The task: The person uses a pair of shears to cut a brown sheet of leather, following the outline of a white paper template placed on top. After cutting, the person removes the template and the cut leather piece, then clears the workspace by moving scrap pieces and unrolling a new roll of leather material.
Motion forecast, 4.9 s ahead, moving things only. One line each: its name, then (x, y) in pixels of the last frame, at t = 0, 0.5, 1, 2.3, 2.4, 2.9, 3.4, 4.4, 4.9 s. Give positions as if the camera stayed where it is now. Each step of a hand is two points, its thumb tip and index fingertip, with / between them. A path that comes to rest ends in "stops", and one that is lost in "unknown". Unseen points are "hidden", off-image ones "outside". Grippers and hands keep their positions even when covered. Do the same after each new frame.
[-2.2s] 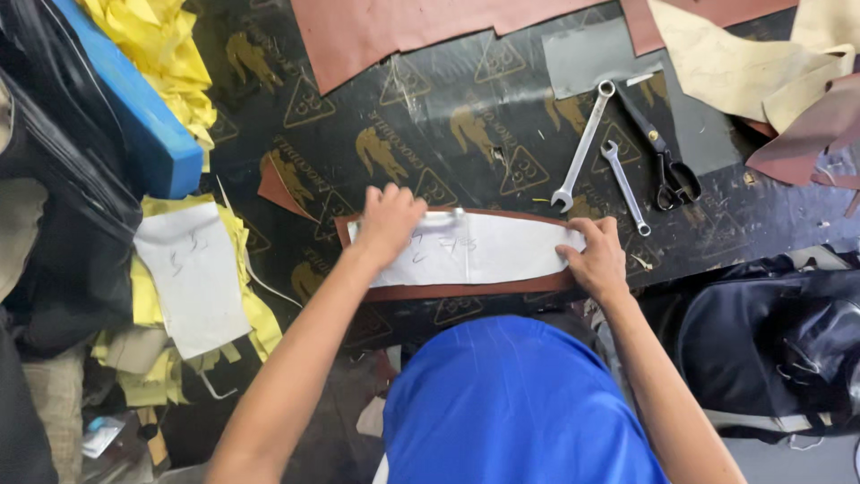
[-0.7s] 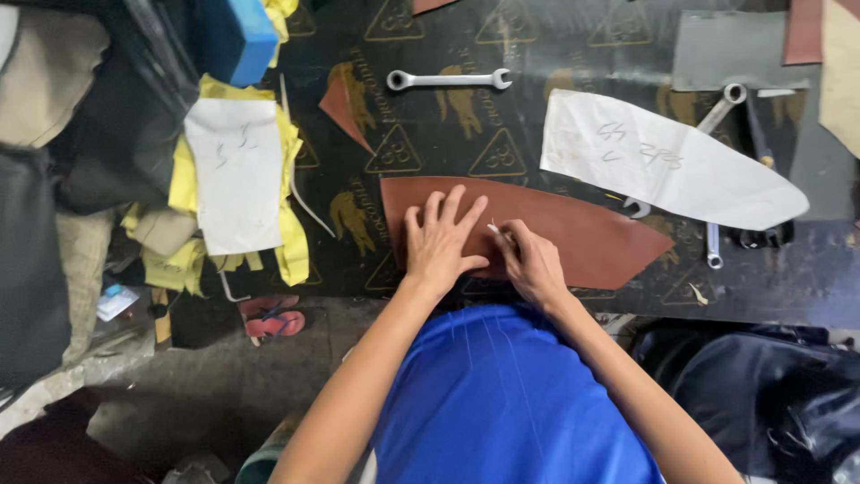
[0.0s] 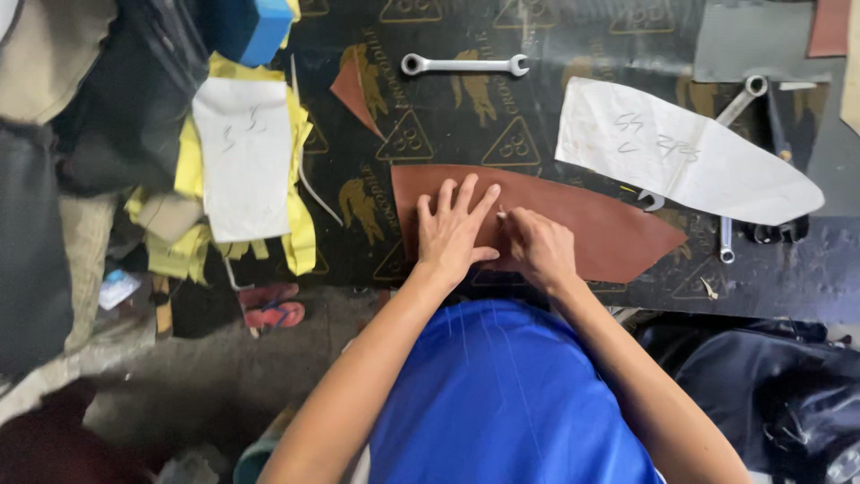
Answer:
white paper template: (679, 151) (679, 151) (679, 151) (679, 151) (679, 151) (679, 151) (660, 97) (346, 4) (308, 85)
cut brown leather piece: (535, 222) (535, 222) (535, 222) (806, 198) outside outside stops
small white marking pen: (501, 214) (517, 217) (514, 250) (827, 248) outside outside outside hidden hidden
left hand: (492, 258)/(493, 188) (493, 251)/(496, 180) (495, 259)/(497, 178) (820, 189)/(824, 156) outside outside (824, 112)/(816, 84) (427, 79)/(406, 15) (372, 73)/(320, 40)
right hand: (509, 227)/(511, 224) (523, 233)/(526, 230) (517, 249)/(524, 253) (797, 259)/(802, 225) (855, 264)/(856, 236) outside outside (832, 149)/(803, 148) (755, 157)/(733, 158)

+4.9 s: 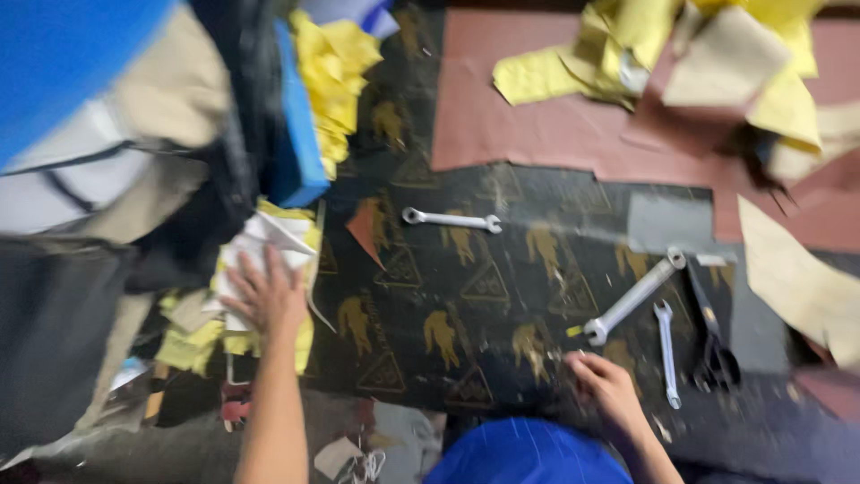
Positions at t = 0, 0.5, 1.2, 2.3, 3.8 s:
pile of brown and beige leather scraps: (806, 296) (806, 296) outside outside outside
small white marking pen: hidden (584, 381) hidden outside outside
right hand: (575, 364)/(565, 361) (582, 395)/(578, 368) outside outside outside

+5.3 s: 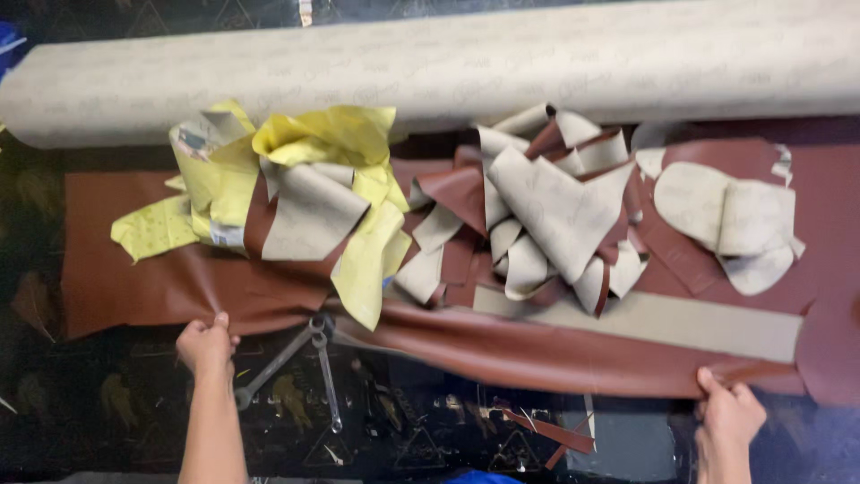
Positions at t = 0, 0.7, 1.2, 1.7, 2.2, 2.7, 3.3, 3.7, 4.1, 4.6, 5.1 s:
cut brown leather piece: (306, 218) (306, 218) (306, 218) (306, 218) (306, 218) (306, 218) (360, 225) (363, 188) (339, 185) (378, 196) (403, 215)
large brown leather sheet: (437, 323) (462, 173) stops
beige-backed leather roll: (437, 74) (437, 74) (441, 42) outside hidden hidden hidden hidden hidden hidden hidden
pile of brown and beige leather scraps: (537, 215) (537, 215) (537, 215) (537, 215) (537, 215) (537, 215) (544, 222) (526, 188) (513, 214) (518, 229) (519, 247)
crumpled yellow paper patterns: (275, 181) (275, 181) (275, 181) (275, 181) (275, 181) (275, 181) (345, 190) (342, 175) (386, 191) (418, 183) (437, 206)
small white marking pen: hidden hidden (704, 162) (684, 60) hidden hidden hidden hidden (584, 351) (621, 329) (656, 309)
long beige leather strip: (638, 320) (638, 320) (638, 320) (638, 320) (638, 320) (638, 320) (638, 320) (638, 320) (638, 320) (695, 296) hidden
stack of rounded leather cutouts: (723, 215) (723, 215) (723, 215) (723, 215) (723, 215) (723, 215) (723, 215) (723, 215) (723, 215) (700, 247) hidden
folded beige leather scrap: (558, 208) (558, 208) (558, 208) (558, 208) (558, 208) (558, 208) (562, 220) (519, 162) (526, 175) (534, 190) hidden
left hand: (223, 315)/(218, 331) (191, 238)/(170, 228) (169, 158)/(181, 174) (241, 48)/(242, 68) unknown
right hand: (702, 371)/(708, 377) (721, 305)/(724, 301) (713, 117)/(697, 133) (681, 16)/(682, 35) unknown

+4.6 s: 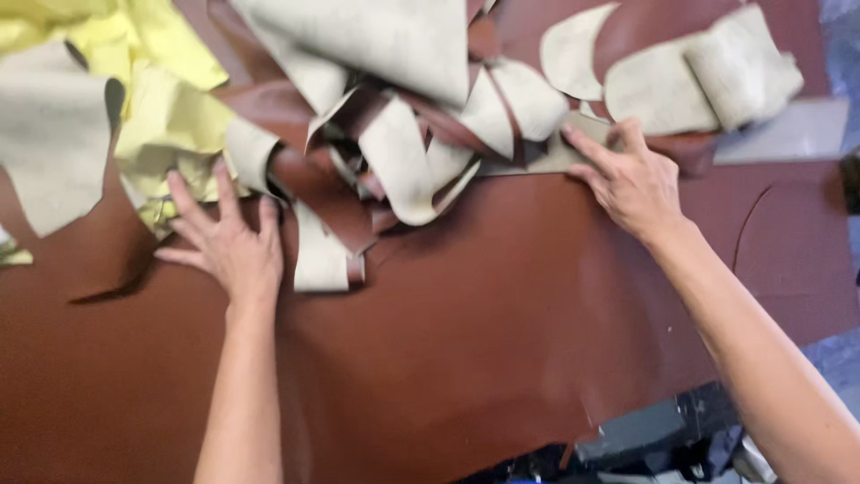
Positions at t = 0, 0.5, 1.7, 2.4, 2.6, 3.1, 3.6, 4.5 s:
cut brown leather piece: (56, 155) (129, 183) (57, 299) stops
large silver wrench: (257, 481) (257, 481) (257, 481) (257, 481) (257, 481) hidden hidden outside
small rusty wrench: hidden hidden hidden hidden hidden (517, 362) (546, 353) (415, 477)
large brown leather sheet: (457, 316) (457, 316) (425, 378) (346, 384) (345, 382) (263, 354) (264, 357) (276, 370)
pile of brown and beige leather scraps: (383, 114) (395, 145) (390, 138) stops
crumpled yellow paper patterns: (141, 94) (176, 122) outside stops
small white marking pen: (556, 217) (589, 172) (632, 477) hidden hidden hidden hidden hidden
thin brown leather offcut: hidden hidden (568, 449) (564, 416) outside hidden hidden hidden
left hand: (273, 193)/(219, 149) (291, 206)/(238, 174) outside outside (451, 480)/(464, 464) (413, 337)/(413, 306) (409, 391)/(414, 383) outside
right hand: (571, 168)/(570, 130) (570, 157)/(576, 126) (616, 470)/(613, 459) (564, 442)/(577, 417) outside (551, 461)/(550, 442) (558, 364)/(569, 354) (431, 480)/(436, 466)

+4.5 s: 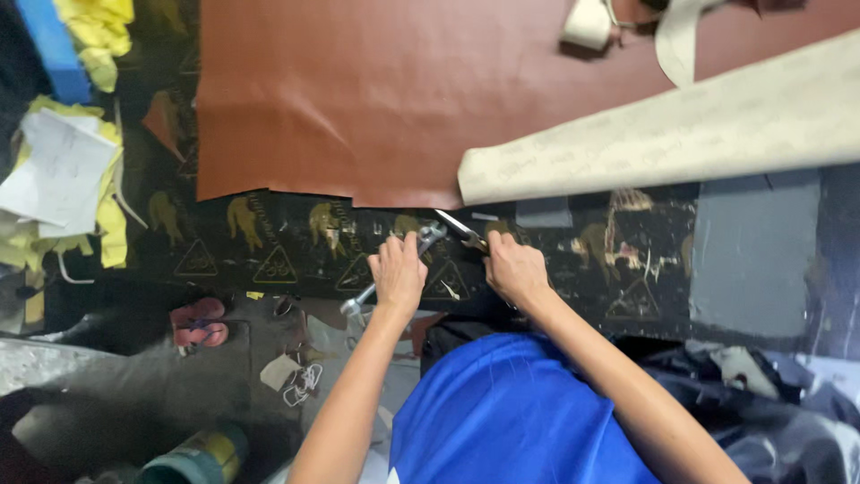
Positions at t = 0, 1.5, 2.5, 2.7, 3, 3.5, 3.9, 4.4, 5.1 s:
large silver wrench: (390, 273) (258, 52) (312, 30) stops
small silver wrench: (427, 238) outside (364, 1) stops
black shears: (473, 238) (467, 23) stops
small rusty wrench: (477, 246) (460, 26) stops
large brown leather sheet: (443, 87) (409, 102) (517, 118) (532, 134) (549, 158) (541, 138) (545, 145) (548, 154) (503, 121)
left hand: (417, 264)/(410, 241) (308, 42)/(316, 11) (502, 233)/(516, 225) (522, 226)/(535, 213) (537, 221)/(542, 203) (408, 234)/(372, 225) (394, 230)/(382, 230) (395, 222)/(385, 228) (364, 224)/(346, 214)
right hand: (486, 259)/(496, 248) (555, 81)/(570, 47) (661, 252)/(701, 236) (731, 244)/(806, 224) (808, 300)/(835, 305) outside outside outside outside

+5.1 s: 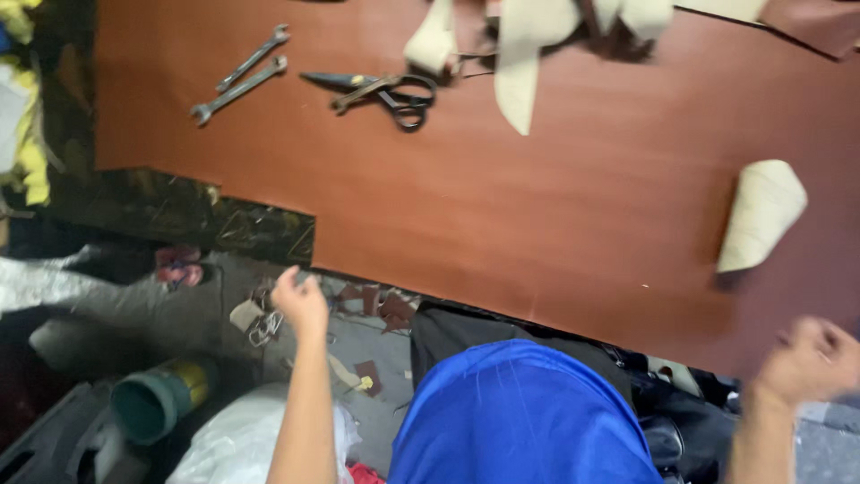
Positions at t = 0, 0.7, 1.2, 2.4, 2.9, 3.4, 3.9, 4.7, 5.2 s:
silver ratchet wrench: hidden hidden hidden (163, 114) (188, 102) (252, 125) (401, 120) stops
large silver wrench: (239, 91) (239, 91) (263, 69) (283, 69) stops
large brown leather sheet: (464, 181) (464, 181) (464, 181) (468, 192) (480, 192) (480, 192) (526, 179) (496, 186) (496, 186)
small white marking pen: hidden (533, 258) hidden hidden hidden hidden hidden hidden (551, 278)
left hand: (310, 278)/(295, 269) (273, 141)/(250, 117) (256, 90)/(239, 61) (215, 146)/(216, 145) (192, 117)/(188, 96) (269, 145)/(268, 138) (339, 136)/(326, 112) (245, 190)/(218, 177) (291, 172)/(264, 151)
right hand: (804, 330)/(804, 329) (514, 241)/(525, 211) (527, 233)/(539, 205) (545, 248)/(553, 218) (547, 244)/(559, 213) (568, 245)/(581, 215) (581, 245)/(589, 214) (553, 254)/(577, 226) (533, 267)/(554, 234)

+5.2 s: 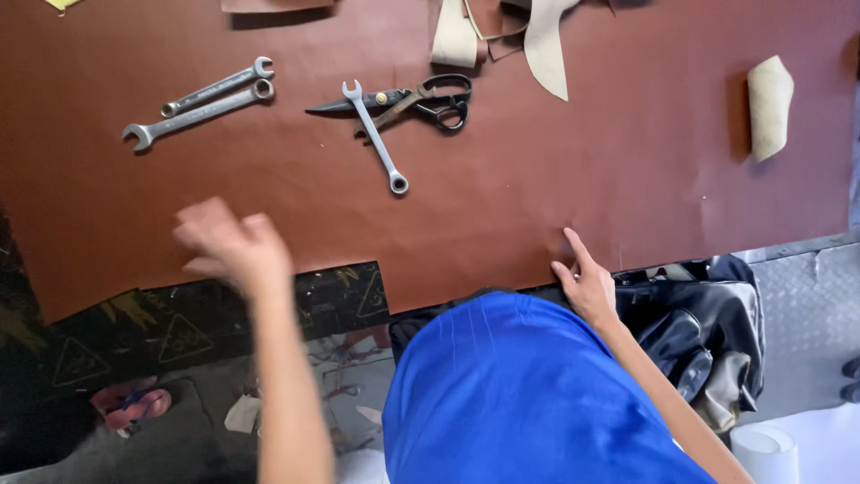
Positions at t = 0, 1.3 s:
left hand: (258, 224)/(215, 206) (535, 323)/(522, 301)
right hand: (554, 267)/(568, 230) (592, 296)/(571, 262)

